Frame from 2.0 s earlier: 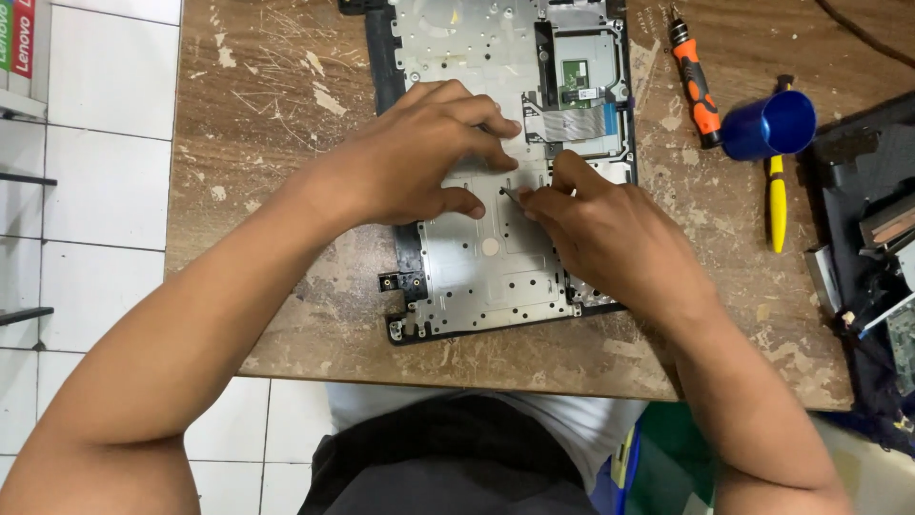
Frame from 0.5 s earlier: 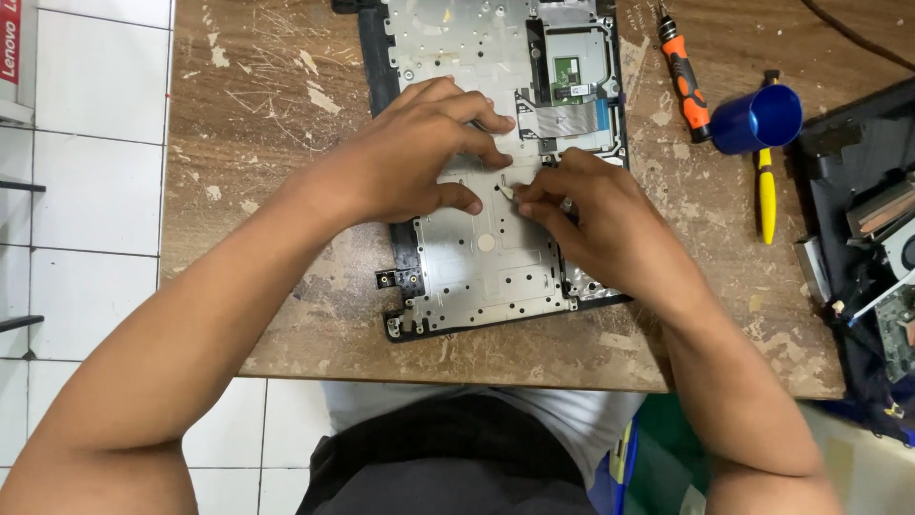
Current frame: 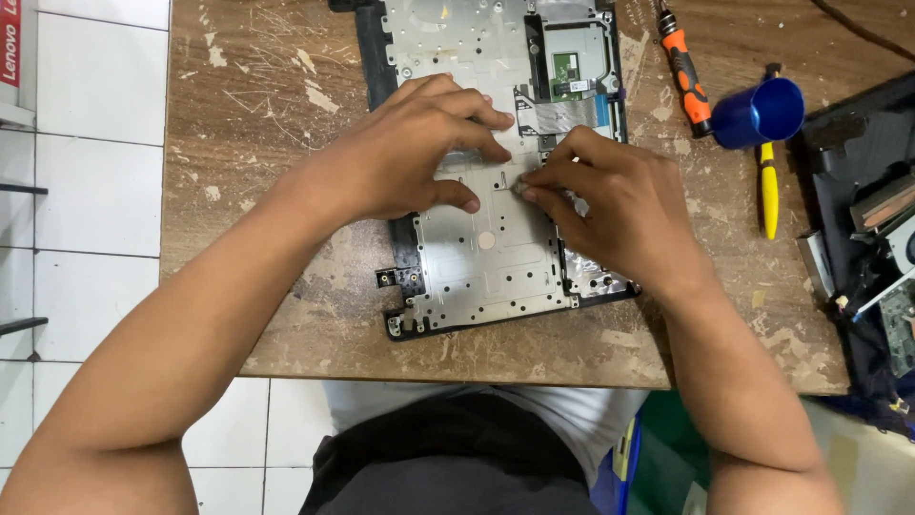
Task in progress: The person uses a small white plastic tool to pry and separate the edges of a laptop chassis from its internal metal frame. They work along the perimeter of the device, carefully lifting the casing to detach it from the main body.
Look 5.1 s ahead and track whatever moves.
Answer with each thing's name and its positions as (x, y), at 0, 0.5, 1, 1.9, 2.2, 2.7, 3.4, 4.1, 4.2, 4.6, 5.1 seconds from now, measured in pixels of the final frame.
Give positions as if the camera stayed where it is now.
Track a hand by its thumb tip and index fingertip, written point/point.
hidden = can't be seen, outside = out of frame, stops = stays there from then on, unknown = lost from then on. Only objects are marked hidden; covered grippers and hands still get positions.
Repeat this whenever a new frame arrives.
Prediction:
slim craft knife with white and blue handle: (569, 197) (556, 188) (554, 182) (586, 162) (583, 171) (585, 171) (685, 124) (821, 124) (811, 116) (807, 114) (615, 185)
left hand: (472, 212)/(506, 160) (472, 216)/(506, 138) (472, 215)/(505, 137) (472, 213)/(505, 141) (472, 211)/(506, 141) (470, 211)/(506, 143) (478, 216)/(506, 145) (494, 189)/(509, 141) (494, 189)/(508, 139) (491, 188)/(506, 139) (481, 171)/(510, 141)
right hand: (521, 193)/(530, 181) (519, 189)/(540, 183) (520, 193)/(537, 187) (520, 174)/(538, 181) (517, 185)/(496, 176) (525, 177)/(500, 177) (651, 125)/(612, 112) (779, 98)/(770, 88) (773, 104)/(773, 93) (769, 113)/(793, 98) (576, 180)/(579, 163)

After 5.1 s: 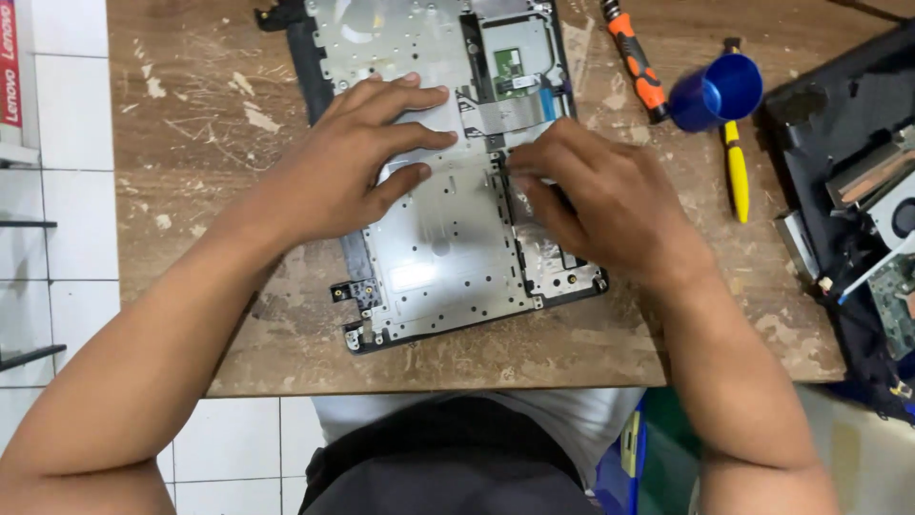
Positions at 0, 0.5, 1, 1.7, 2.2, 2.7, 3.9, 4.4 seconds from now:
slim craft knife with white and blue handle: (560, 180) (466, 196) (464, 195) (488, 184) (480, 179) (464, 188) (486, 223) (485, 243)
left hand: (426, 176)/(454, 143) (399, 206)/(452, 131) (392, 220)/(459, 126) (393, 219)/(459, 111) (390, 219)/(459, 114) (396, 221)/(457, 115) (403, 220)/(444, 173) (405, 210)/(446, 174)
right hand: (520, 178)/(522, 160) (436, 201)/(429, 206) (435, 205)/(435, 202) (440, 194)/(431, 195) (445, 194)/(434, 189) (437, 209)/(428, 200) (448, 236)/(441, 220) (439, 246)/(437, 235)

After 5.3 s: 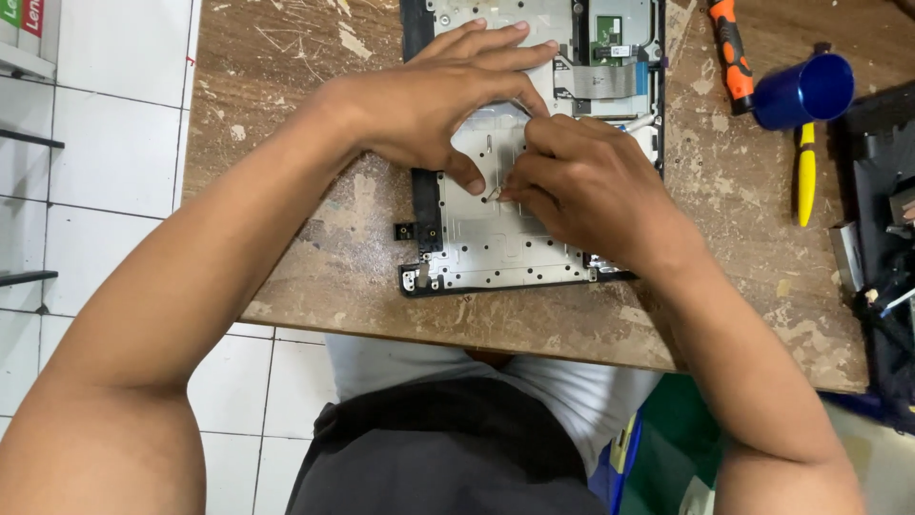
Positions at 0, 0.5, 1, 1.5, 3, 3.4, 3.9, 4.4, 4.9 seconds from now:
slim craft knife with white and blue handle: (572, 156) (572, 141) (554, 189) (576, 177) (573, 199) (572, 202) (569, 218) (568, 220) (557, 211)
right hand: (512, 181)/(525, 187) (508, 171)/(527, 187) (507, 200)/(528, 194) (498, 188)/(526, 199) (511, 197)/(489, 176) (490, 212)/(486, 200) (514, 209)/(488, 195) (499, 203)/(489, 190) (511, 198)/(485, 188)

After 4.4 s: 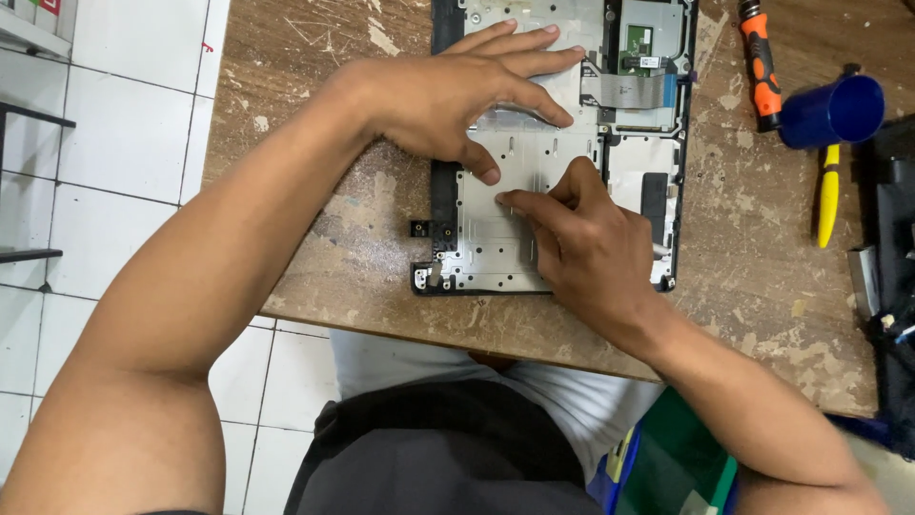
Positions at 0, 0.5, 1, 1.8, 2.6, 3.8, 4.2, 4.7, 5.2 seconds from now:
slim craft knife with white and blue handle: (589, 227) (578, 218) (579, 210) (595, 209) (599, 209) (665, 172) outside (890, 125) (627, 171)
right hand: (520, 207)/(510, 193) (533, 203)/(507, 191) (529, 206)/(507, 182) (513, 208)/(506, 199) (510, 209)/(512, 198) (611, 143)/(571, 141) (888, 92)/(875, 83) (838, 99)/(909, 111) (554, 181)/(559, 180)

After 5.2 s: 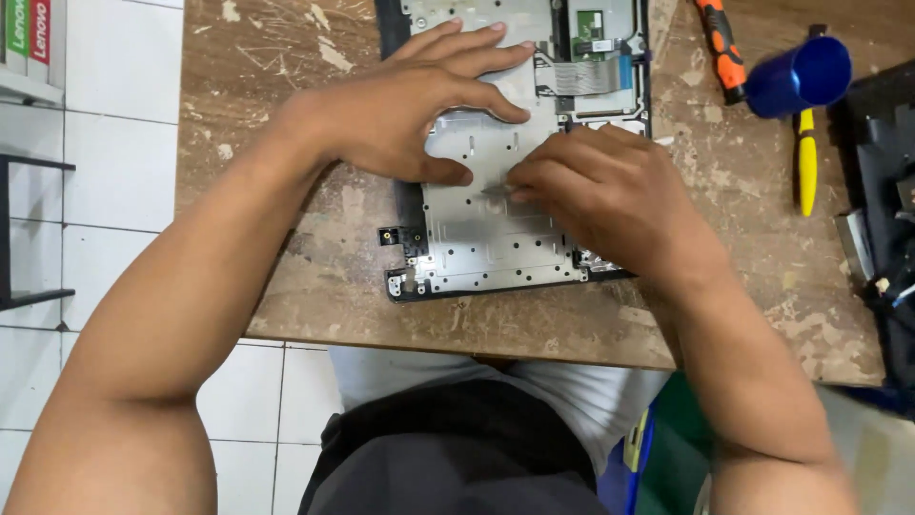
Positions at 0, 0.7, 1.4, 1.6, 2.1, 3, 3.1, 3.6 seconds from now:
slim craft knife with white and blue handle: (586, 163) (538, 137) (557, 167) (552, 157) (559, 179) (512, 234) (510, 235) (524, 265)
right hand: (515, 181)/(519, 179) (496, 188)/(480, 185) (495, 191)/(492, 201) (495, 184)/(485, 192) (500, 190)/(492, 199) (488, 214)/(495, 221) (488, 213)/(494, 221) (471, 228)/(472, 236)

